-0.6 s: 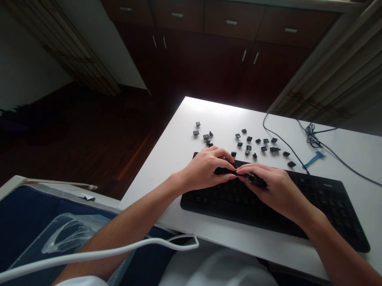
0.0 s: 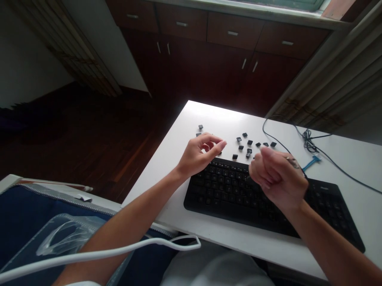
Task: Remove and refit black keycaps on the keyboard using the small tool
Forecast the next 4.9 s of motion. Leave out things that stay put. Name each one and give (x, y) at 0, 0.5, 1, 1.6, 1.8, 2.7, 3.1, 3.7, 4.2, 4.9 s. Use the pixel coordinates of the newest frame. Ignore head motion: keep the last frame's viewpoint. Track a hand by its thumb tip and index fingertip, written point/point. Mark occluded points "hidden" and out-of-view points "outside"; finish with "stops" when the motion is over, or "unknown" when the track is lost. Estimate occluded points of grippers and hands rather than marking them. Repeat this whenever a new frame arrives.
small black screwdriver tool: (289, 162) (277, 168) (287, 182) (321, 167) (314, 158) (262, 136) (278, 135) (264, 142) (276, 142) (272, 150)
black keycap: (245, 135) (245, 135) (245, 135) (245, 135) (245, 135) (245, 135) (240, 134) (237, 134) (246, 128) (250, 141)
left hand: (226, 145)/(225, 146) (223, 141)/(222, 142) (223, 143)/(223, 142) (243, 138)/(241, 135) (244, 138)/(247, 134) (240, 131)/(249, 134) (241, 135)/(244, 137) (241, 134)/(239, 137) (250, 133)/(251, 129) (255, 152)/(256, 144)
right hand: (262, 149)/(276, 180) (250, 154)/(262, 183) (261, 179)/(276, 190) (301, 165)/(299, 166) (299, 156)/(296, 153) (255, 137)/(255, 138) (267, 136)/(265, 137) (259, 144)/(257, 145) (267, 144)/(263, 143) (262, 161)/(270, 156)

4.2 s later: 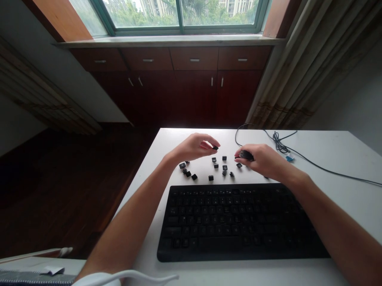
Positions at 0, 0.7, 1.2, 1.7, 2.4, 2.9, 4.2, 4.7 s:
small black screwdriver tool: (246, 156) (246, 163) (246, 169) (249, 167) (248, 159) (220, 195) (213, 241) (223, 240)
black keycap: (215, 148) (220, 161) (207, 156) (211, 162) (224, 164) hidden hidden hidden
left hand: (218, 153)/(220, 148) (225, 173)/(226, 163) (211, 163)/(212, 158) (216, 173)/(211, 162) (235, 180)/(225, 168) (196, 229)/(201, 217) (176, 237)/(186, 225) (177, 246)/(185, 233)
right hand: (238, 160)/(236, 158) (239, 178)/(246, 171) (243, 176)/(243, 175) (240, 175)/(240, 171) (228, 170)/(231, 171) (203, 211)/(208, 209) (213, 237)/(202, 234) (228, 232)/(201, 227)

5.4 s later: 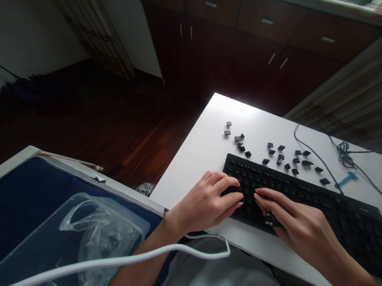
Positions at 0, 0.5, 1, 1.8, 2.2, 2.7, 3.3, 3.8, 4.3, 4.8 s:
small black screwdriver tool: (272, 219) (275, 215) (275, 214) outside (295, 195) (345, 207) (349, 234) (370, 201) (362, 197) (339, 161)
black keycap: (266, 161) (266, 161) (266, 161) (266, 161) (266, 161) (266, 161) (266, 161) (266, 161) (267, 155) (268, 149)
left hand: (237, 204)/(244, 197) (238, 204)/(244, 196) (237, 203)/(244, 196) (232, 190)/(239, 176) (232, 190)/(240, 176) (232, 190)/(240, 176) (238, 180)/(246, 168) (277, 153)/(267, 152) (272, 161)/(266, 162) (269, 152)/(270, 156)
right hand: (278, 213)/(257, 200) (280, 212)/(258, 198) (275, 210)/(258, 198) (309, 178)/(316, 218) (281, 181)/(296, 215) (287, 183)/(303, 218) (317, 221)/(339, 240) (347, 192)/(356, 201) (344, 188)/(349, 198) (328, 161)/(319, 158)

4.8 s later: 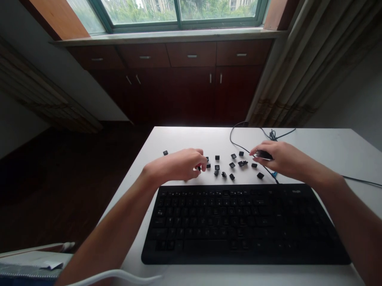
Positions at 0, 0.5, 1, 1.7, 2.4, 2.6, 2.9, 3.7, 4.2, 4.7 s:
small black screwdriver tool: (263, 155) (255, 161) (256, 162) (257, 162) (247, 171) (245, 174) (243, 176) (247, 167) stops
black keycap: (232, 176) (232, 176) (232, 176) (232, 176) (232, 176) (232, 176) (232, 176) (231, 166) (230, 168) (230, 171)
left hand: (198, 172)/(203, 174) (202, 170)/(211, 170) (207, 175)/(210, 172) (200, 175)/(198, 172) (202, 173)/(199, 168) (213, 171)/(213, 168) (226, 178)/(228, 167) (232, 171)/(230, 174) (228, 171)/(229, 167) (228, 173)/(230, 169)
right hand: (254, 158)/(251, 156) (247, 166)/(243, 163) (247, 166)/(244, 163) (249, 167)/(245, 163) (241, 174)/(234, 173) (240, 176)/(231, 174) (237, 180)/(229, 176) (233, 174)/(229, 168) (235, 175)/(232, 168) (234, 177)/(232, 172)

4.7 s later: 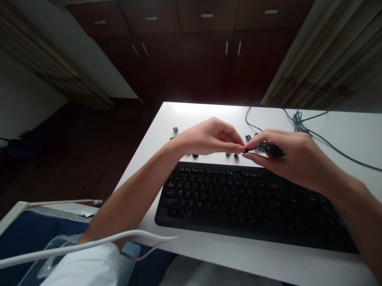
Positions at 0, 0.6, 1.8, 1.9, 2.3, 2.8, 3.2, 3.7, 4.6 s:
small black screwdriver tool: (270, 149) (269, 155) (264, 159) (264, 158) (263, 158) (254, 171) (253, 170) (253, 173) (252, 168)
black keycap: (245, 150) (245, 156) (241, 160) (241, 158) (243, 158) (240, 172) (237, 171) stops
left hand: (245, 152)/(246, 149) (245, 157)/(243, 154) (240, 159)/(238, 158) (238, 156)/(236, 155) (231, 156)/(228, 155) (228, 166)/(230, 166) (230, 170)/(234, 172) (232, 170)/(235, 173) (236, 175)/(234, 173)
right hand: (250, 157)/(248, 151) (251, 161)/(247, 156) (249, 165)/(245, 161) (249, 163)/(246, 160) (250, 162)/(246, 159) (245, 176)/(246, 176) (243, 175)/(245, 175) (247, 174)/(246, 176) (240, 174)/(245, 176)

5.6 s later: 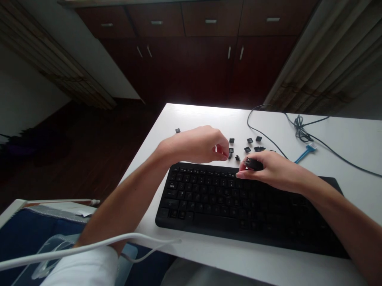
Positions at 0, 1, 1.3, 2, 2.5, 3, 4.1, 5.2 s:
small black screwdriver tool: (254, 164) (257, 166) (277, 162) (216, 159) (207, 154) (261, 160) (286, 167) (269, 165)
black keycap: hidden hidden (188, 154) (188, 154) (186, 154) (185, 148) (198, 137) (212, 152)
black keycap: hidden (195, 157) (195, 157) (195, 157) (196, 155) (240, 153) (262, 160) (254, 159)
left hand: (225, 158)/(225, 160) (189, 156)/(193, 153) (185, 151)/(189, 148) (184, 155)/(191, 149) (185, 156)/(194, 149) (187, 154)/(193, 150) (192, 137)/(200, 137) (210, 157)/(212, 150)
right hand: (238, 174)/(245, 176) (235, 158)/(256, 183) (248, 152)/(269, 184) (206, 160)/(203, 158) (197, 157)/(198, 156) (240, 163)/(239, 148) (260, 165)/(263, 151) (257, 163)/(252, 155)

